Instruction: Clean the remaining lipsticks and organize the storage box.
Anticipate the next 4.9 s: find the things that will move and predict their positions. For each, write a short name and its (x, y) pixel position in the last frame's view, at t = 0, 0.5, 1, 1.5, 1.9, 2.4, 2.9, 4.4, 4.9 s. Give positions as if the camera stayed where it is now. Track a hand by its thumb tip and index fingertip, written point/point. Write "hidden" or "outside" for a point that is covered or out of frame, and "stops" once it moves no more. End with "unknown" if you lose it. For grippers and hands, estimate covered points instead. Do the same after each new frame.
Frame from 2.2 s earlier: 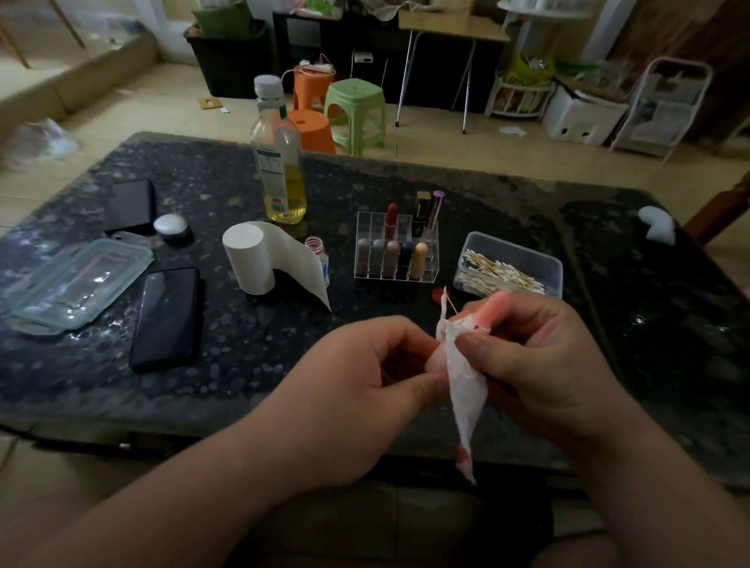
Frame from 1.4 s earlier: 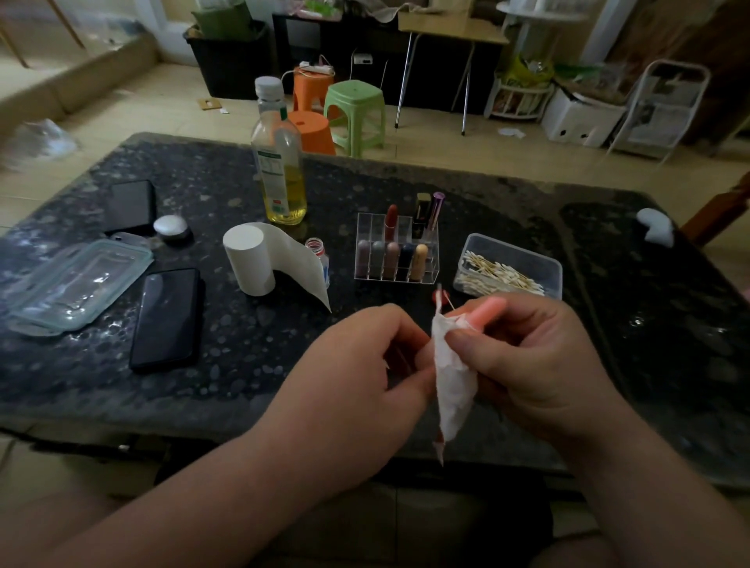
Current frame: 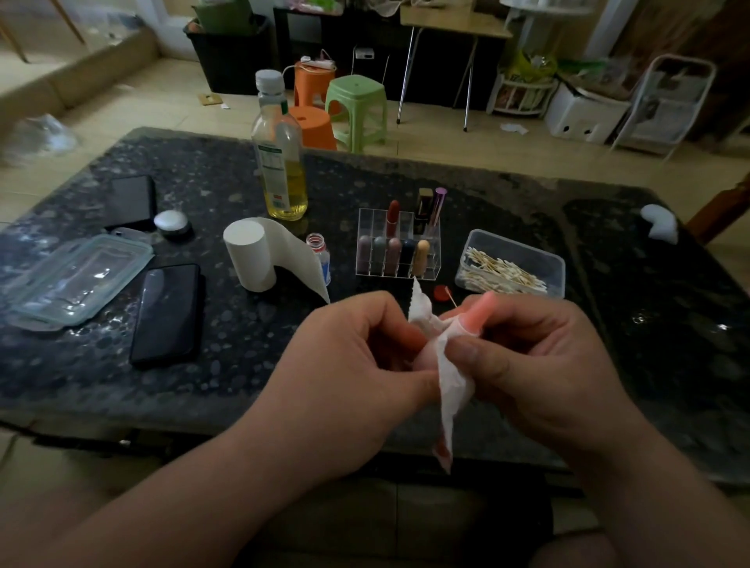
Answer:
stained white tissue: (451, 375) (450, 374) (444, 380) (455, 376) (471, 366) (469, 359) (455, 359) (435, 378) (440, 373)
pink lipstick tube: (455, 333) (462, 330) (459, 329) (467, 324) (456, 331) (459, 324) (446, 325) (442, 343) (441, 338)
left hand: (463, 385)/(433, 357) (459, 377)/(444, 351) (450, 376)/(453, 351) (455, 374)/(450, 361) (460, 355)/(473, 340) (450, 332)/(473, 347) (437, 331)/(461, 334) (426, 326)/(437, 381) (441, 325)/(453, 374)
right hand: (458, 338)/(440, 314) (469, 341)/(454, 319) (455, 346)/(446, 325) (466, 336)/(454, 320) (479, 333)/(465, 313) (476, 324)/(470, 312) (469, 331)/(461, 319) (449, 366)/(453, 349) (454, 356)/(452, 342)

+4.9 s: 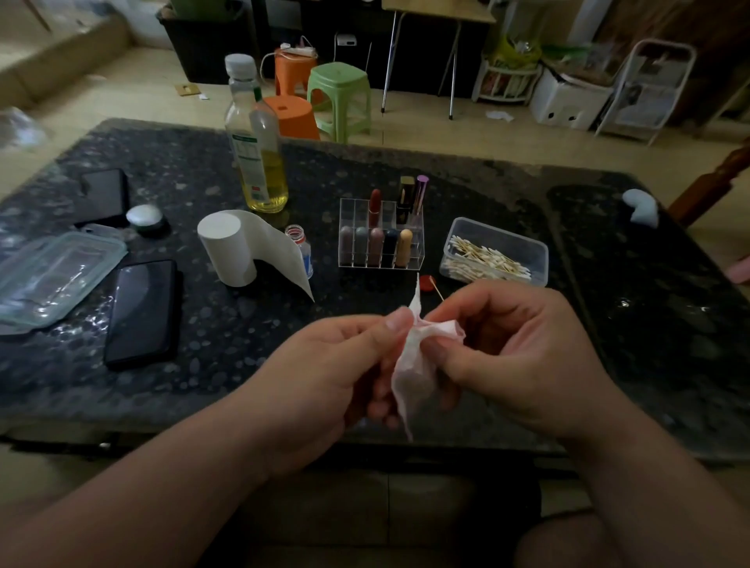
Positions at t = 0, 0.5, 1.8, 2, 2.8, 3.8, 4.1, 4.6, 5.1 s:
stained white tissue: (415, 363) (432, 349) (432, 392) (425, 387) (450, 327) (417, 312) (424, 329) (418, 331) (422, 289)
pink lipstick tube: (416, 328) (425, 326) (354, 302) (352, 303) (359, 258) (357, 284) (361, 282) (367, 274) (393, 230)
pink lipstick cap: hidden hidden (376, 341) (378, 336) (407, 249) (389, 286) (388, 276) (389, 261) (405, 213)
left hand: (415, 315)/(431, 364) (418, 339)/(423, 338) (358, 315)/(354, 302) (355, 318)/(352, 303) (365, 272)/(366, 262) (363, 291)/(371, 275) (368, 292)/(376, 275) (383, 283)/(384, 266) (360, 251)/(353, 229)
right hand: (428, 346)/(427, 331) (436, 334)/(419, 304) (365, 356)/(368, 338) (366, 341)/(369, 337) (400, 256)/(381, 260) (384, 302)/(377, 277) (389, 278)/(374, 280) (375, 267)/(393, 251) (393, 225)/(401, 197)

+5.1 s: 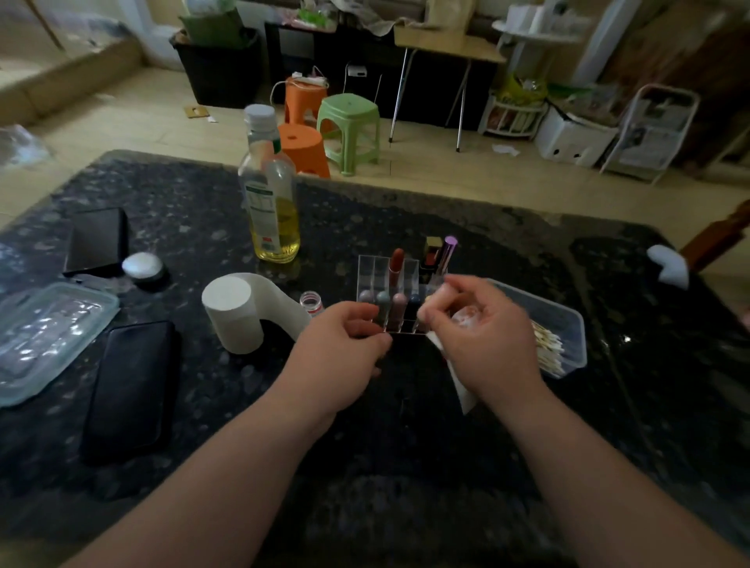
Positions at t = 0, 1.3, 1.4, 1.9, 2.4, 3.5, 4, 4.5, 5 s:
stained white tissue: (462, 386) hidden hidden (492, 357) (454, 370) (493, 511) (525, 438) (505, 438) (486, 454)
pink lipstick tube: (427, 312) (407, 277) stops
pink lipstick cap: (442, 295) (410, 263) stops
peach lipstick tube: (424, 322) (424, 322) (424, 322) (424, 322) (426, 317) (422, 418) (391, 391) (378, 397) (399, 412)
peach lipstick cap: (430, 305) (430, 305) (430, 305) (430, 305) (430, 302) (442, 401) (467, 351) (448, 378) (433, 377)
left hand: (389, 336)/(380, 305) (367, 313)/(370, 309) (368, 313)/(370, 310) (374, 315)/(377, 313) (385, 329)/(389, 330) (441, 435)/(423, 434) (406, 414)/(404, 393) (390, 414)/(379, 391) (411, 394)/(391, 361)
right hand: (428, 307)/(437, 275) (419, 262)/(412, 258) (421, 266)/(411, 259) (452, 292)/(459, 274) (423, 305)/(425, 301) (415, 408)/(421, 405) (463, 355)/(480, 355) (443, 399)/(466, 379) (426, 406)/(455, 382)

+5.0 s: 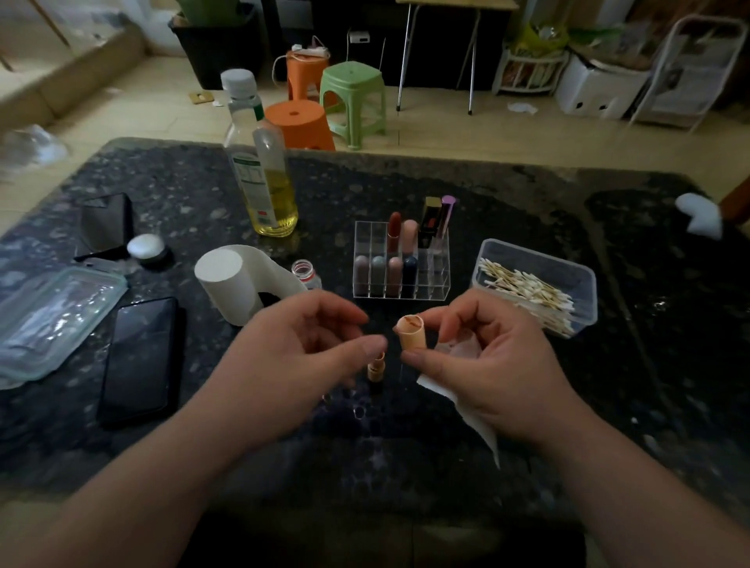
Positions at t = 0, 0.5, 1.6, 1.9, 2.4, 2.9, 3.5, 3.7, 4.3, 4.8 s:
stained white tissue: (466, 408) (437, 411) (447, 405) (451, 390) (472, 370) (430, 393) (425, 409) (426, 405) (450, 383) (435, 391)
peach lipstick cap: (411, 333) (371, 335) (389, 366) (383, 366) (391, 351) (383, 359) (381, 379) (385, 375) (398, 364) (400, 377)
left hand: (385, 349)/(369, 319) (400, 362)/(395, 332) (415, 387)/(412, 364) (406, 384)/(402, 362) (414, 350)/(428, 374) (398, 311)/(354, 391) (409, 339)/(379, 408) (406, 356)/(401, 403) (400, 311)/(408, 407) (409, 348)/(411, 377)
right hand: (406, 362)/(435, 337) (389, 365)/(415, 332) (440, 354)/(420, 327) (436, 351)/(442, 335) (435, 367)/(441, 356) (431, 379)/(420, 348) (410, 412)/(401, 352) (420, 416)/(408, 359) (434, 405)/(434, 369) (422, 425)/(431, 390)

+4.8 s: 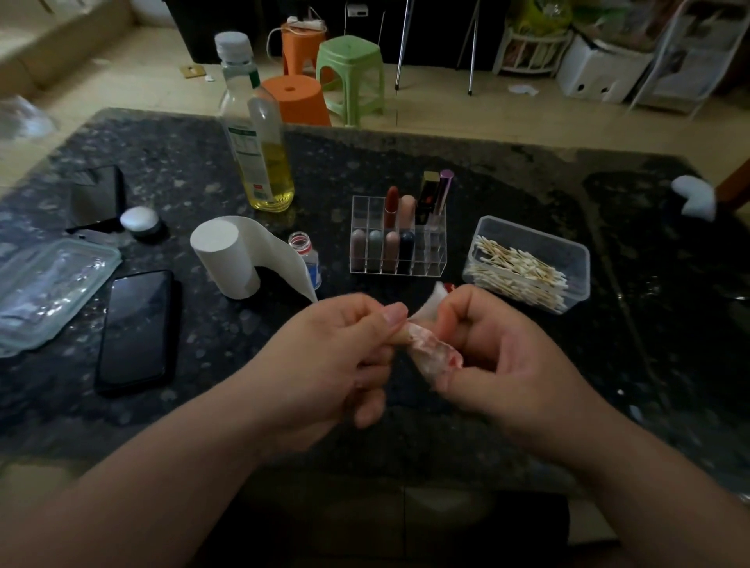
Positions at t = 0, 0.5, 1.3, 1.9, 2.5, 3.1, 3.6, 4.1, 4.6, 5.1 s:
stained white tissue: (432, 348) (454, 346) (468, 381) (443, 355) (452, 358) (459, 383) (457, 371) (496, 387) (473, 361) (493, 411)
peach lipstick cap: (398, 336) (404, 318) (410, 331) (405, 328) (412, 341) (413, 324) (415, 347) (429, 336) (428, 362) (431, 356)
left hand: (407, 309)/(408, 339) (423, 307)/(408, 301) (426, 330)/(437, 337) (413, 294)/(415, 323) (420, 293)/(421, 287) (431, 337)/(468, 291) (422, 308)/(423, 384) (441, 349)/(446, 343) (438, 337)/(450, 393) (444, 369)/(446, 357)
right hand: (419, 382)/(429, 345) (447, 371)/(453, 338) (510, 371)/(473, 343) (433, 410)/(434, 375) (460, 402)/(458, 366) (517, 364)/(464, 339) (450, 405)/(460, 372) (527, 349)/(492, 336) (461, 392)/(466, 359) (466, 390)/(442, 346)

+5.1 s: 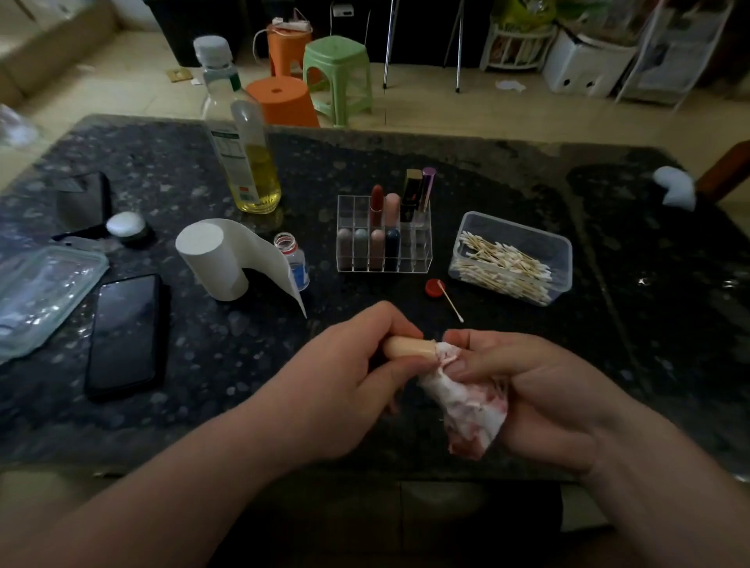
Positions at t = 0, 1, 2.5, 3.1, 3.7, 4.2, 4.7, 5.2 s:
stained white tissue: (471, 401) (475, 385) (403, 418) (372, 408) (369, 407) (382, 397) (380, 390) (373, 384)
peach lipstick cap: (410, 349) (397, 328) (391, 335) (383, 345) (380, 347) (383, 332) (365, 316) (367, 319)
cotton swab: (451, 302) (451, 302) (448, 296) (454, 288) (444, 290) (441, 282) stops
left hand: (423, 361)/(425, 350) (417, 341)/(409, 320) (391, 302)/(406, 358) (378, 315)/(388, 372) (382, 324)/(379, 370) (383, 330)/(397, 349) (369, 298)/(372, 336) (375, 306)/(363, 346)
right hand: (444, 381)/(421, 340) (469, 342)/(468, 292) (450, 305)/(454, 303) (459, 282)/(455, 290) (450, 286)/(445, 294) (449, 273)/(448, 292) (445, 280)/(444, 288) (449, 281)/(446, 281)

